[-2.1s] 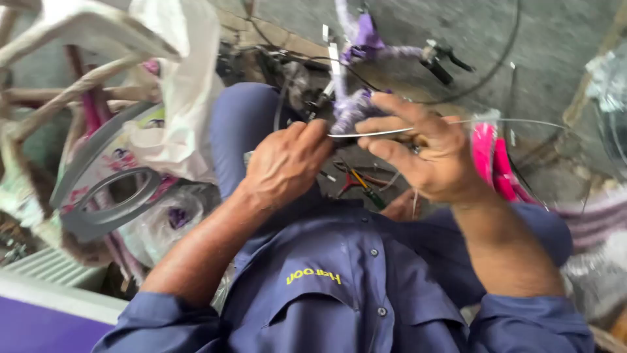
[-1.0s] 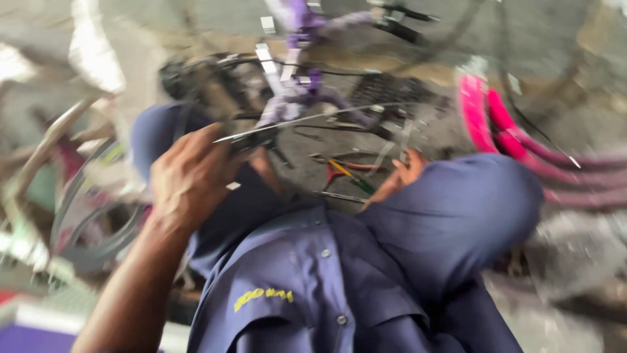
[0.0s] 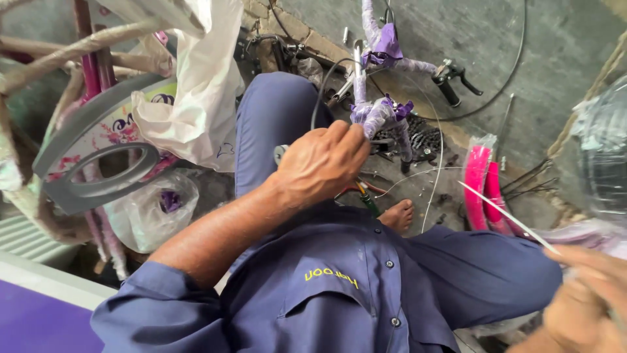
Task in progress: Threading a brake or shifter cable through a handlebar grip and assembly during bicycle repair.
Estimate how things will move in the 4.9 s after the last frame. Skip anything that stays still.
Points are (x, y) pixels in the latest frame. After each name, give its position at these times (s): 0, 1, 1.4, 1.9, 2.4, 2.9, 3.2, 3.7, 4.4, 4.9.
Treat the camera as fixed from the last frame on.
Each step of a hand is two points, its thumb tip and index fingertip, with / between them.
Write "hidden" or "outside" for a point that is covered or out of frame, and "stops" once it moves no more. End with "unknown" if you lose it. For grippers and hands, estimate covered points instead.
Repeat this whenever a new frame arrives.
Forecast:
purple-wrapped handlebar with black grips: (380, 116) (355, 104) (358, 105) (356, 105) (358, 105) (373, 112) (384, 117) (404, 122) (401, 121) (398, 122)
thin silver inner cable: (509, 218) (415, 206) (416, 207) (414, 207) (413, 205) (411, 219) (377, 208) (365, 218) (330, 216) (323, 187)
black cable housing: (460, 116) (413, 74) (417, 78) (417, 78) (423, 78) (446, 101) (465, 117) (470, 127) (464, 127) (460, 127)
left hand: (353, 161)/(354, 151) (368, 152)/(358, 148) (368, 153)/(360, 147) (369, 149)/(360, 142) (368, 151)/(361, 143) (354, 160)/(357, 145) (347, 161)/(357, 143) stops
right hand: (581, 286)/(595, 272) (407, 157)/(393, 154) (403, 156)/(388, 153) (408, 154)/(392, 153) (407, 158)/(397, 140) (487, 184)/(486, 173) (385, 161)/(384, 145) (386, 160)/(386, 143) (435, 164)/(431, 159) (411, 169)/(403, 161)

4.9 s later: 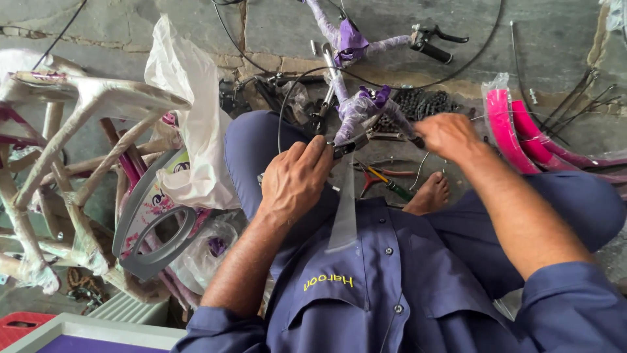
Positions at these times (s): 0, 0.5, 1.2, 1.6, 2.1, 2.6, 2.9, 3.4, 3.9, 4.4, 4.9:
purple-wrapped handlebar with black grips: (358, 112) (350, 113) (334, 117) (334, 118) (329, 119) (323, 121) (322, 122) (334, 123) (316, 154) (322, 164) (349, 187)
thin silver inner cable: (348, 191) (368, 133) (364, 95) (351, 95) (345, 96) (343, 95) (342, 90) (403, 79) (392, 134) (446, 110) (488, 221)
black cable housing: (421, 86) (424, 87) (414, 90) (416, 87) (409, 88) (406, 88) (406, 90) (414, 92) (401, 98) (409, 92) (452, 79)
left hand: (328, 165)/(329, 146) (335, 164)/(329, 147) (324, 161)/(323, 148) (322, 168)/(322, 149) (319, 168)/(321, 146) (320, 166)/(326, 147) (316, 168)/(328, 141) (318, 168)/(331, 143) (306, 174)/(305, 167) (307, 199)/(304, 190) (361, 159)/(360, 120)
right hand: (428, 137)/(417, 132) (416, 127)/(399, 99) (337, 148)/(338, 141) (353, 151)/(347, 144) (344, 150)/(340, 143) (348, 161)/(340, 151) (359, 156)/(345, 118) (412, 132)/(403, 132) (424, 129)/(418, 121) (613, 51)/(605, 39) (564, 172)/(487, 125)

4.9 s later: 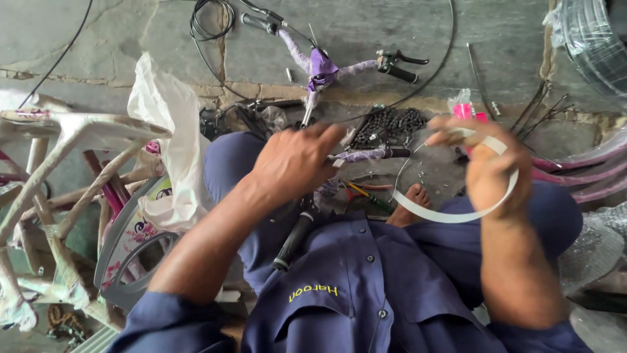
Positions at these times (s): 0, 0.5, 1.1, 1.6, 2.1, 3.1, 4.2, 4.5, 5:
thin silver inner cable: (460, 218) (438, 232) (465, 297) (432, 194) (432, 223) (423, 186) (415, 158) (419, 167) (424, 181)
black cable housing: (416, 92) (433, 95) (434, 88) (426, 87) (420, 89) (418, 88) (409, 87) stops
left hand: (342, 169)/(339, 133) (384, 148)/(375, 117) (395, 156)/(398, 139) (372, 152)/(369, 140) (367, 157)/(362, 152) (362, 164)/(361, 152) (361, 168)/(361, 154) (361, 171)/(363, 157) (371, 169)/(379, 152)
right hand: (517, 165)/(452, 130) (568, 225)/(479, 184) (462, 145)/(450, 150) (450, 132)/(429, 132) (429, 135)/(417, 130) (400, 150)/(400, 141) (382, 154)/(385, 143) (492, 141)/(449, 114) (466, 146)/(444, 148)

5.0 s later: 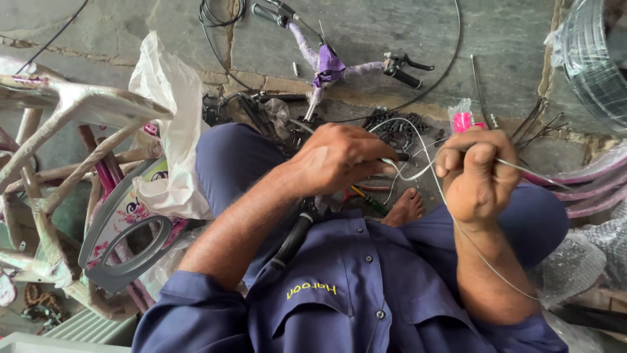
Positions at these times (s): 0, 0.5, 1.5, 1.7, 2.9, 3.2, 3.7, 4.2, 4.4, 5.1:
thin silver inner cable: (438, 186) (465, 168) (459, 156) (440, 138) (354, 248) (348, 233) (428, 150) (405, 111) (302, 110) (378, 116)
black cable housing: (431, 88) (429, 91) (429, 88) (430, 84) (447, 78) (446, 78) (480, 115) (475, 96) (501, 87) (484, 65)
left hand: (385, 170)/(394, 153) (384, 155)/(386, 137) (389, 145)/(388, 124) (391, 146)/(389, 126) (382, 151)/(397, 141) (415, 189)/(448, 169) (400, 146)/(437, 120) (388, 133)/(380, 114) (385, 133)/(378, 127) (366, 125)/(363, 125)
right hand: (486, 154)/(460, 154) (526, 175)/(517, 172) (522, 149)/(532, 145) (465, 155)/(481, 129) (404, 166)/(396, 172) (449, 119)/(394, 137) (517, 105)/(503, 108) (502, 85)/(510, 84) (446, 96)/(456, 93) (441, 81)/(446, 80)

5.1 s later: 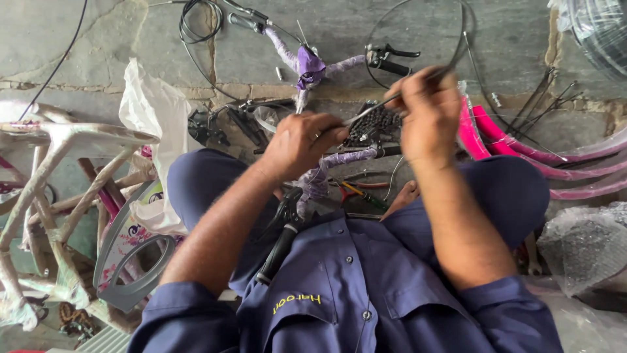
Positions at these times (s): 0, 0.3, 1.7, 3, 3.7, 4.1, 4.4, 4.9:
thin silver inner cable: (355, 119) (351, 116) (333, 129) (332, 143) (326, 155) (323, 149) (332, 149) (341, 153)
black cable housing: (456, 54) (454, 48) (400, 81) (392, 85) (397, 87) (387, 91) (393, 83) (401, 69)
left hand: (342, 130)/(341, 130) (339, 129)/(338, 126) (329, 134)/(326, 136) (325, 154)/(327, 160) (317, 164)/(322, 168) (321, 161)/(323, 158) (328, 155)/(326, 157) (336, 160)/(337, 157)
right hand: (413, 76)/(419, 74) (406, 76)/(412, 74) (371, 97)/(377, 94) (368, 107)/(372, 104) (351, 123)/(357, 124) (350, 128)/(355, 125) (352, 125)/(358, 124) (406, 83)/(396, 84)

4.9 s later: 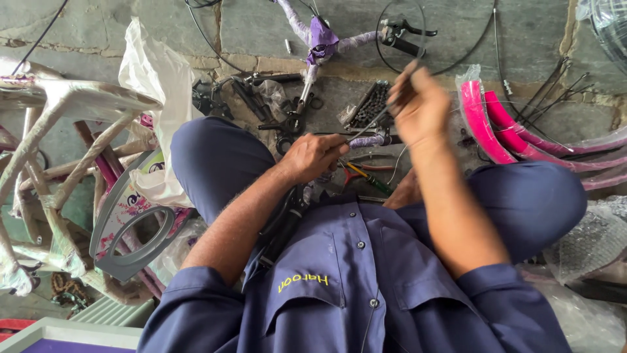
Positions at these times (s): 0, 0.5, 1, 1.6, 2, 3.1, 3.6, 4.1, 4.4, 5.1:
black cable housing: (419, 54) (417, 68) (414, 81) (387, 82) (398, 77) (334, 32) (444, 107) (378, 88) (378, 101) (383, 99)
left hand: (345, 147)/(345, 143) (342, 149)/(341, 151) (336, 150)/(333, 156) (326, 127)/(322, 126) (340, 119)/(331, 116) (324, 84)/(333, 99) (378, 134)/(371, 146) (343, 97)/(345, 117) (343, 99)/(349, 116) (351, 102)/(353, 133)

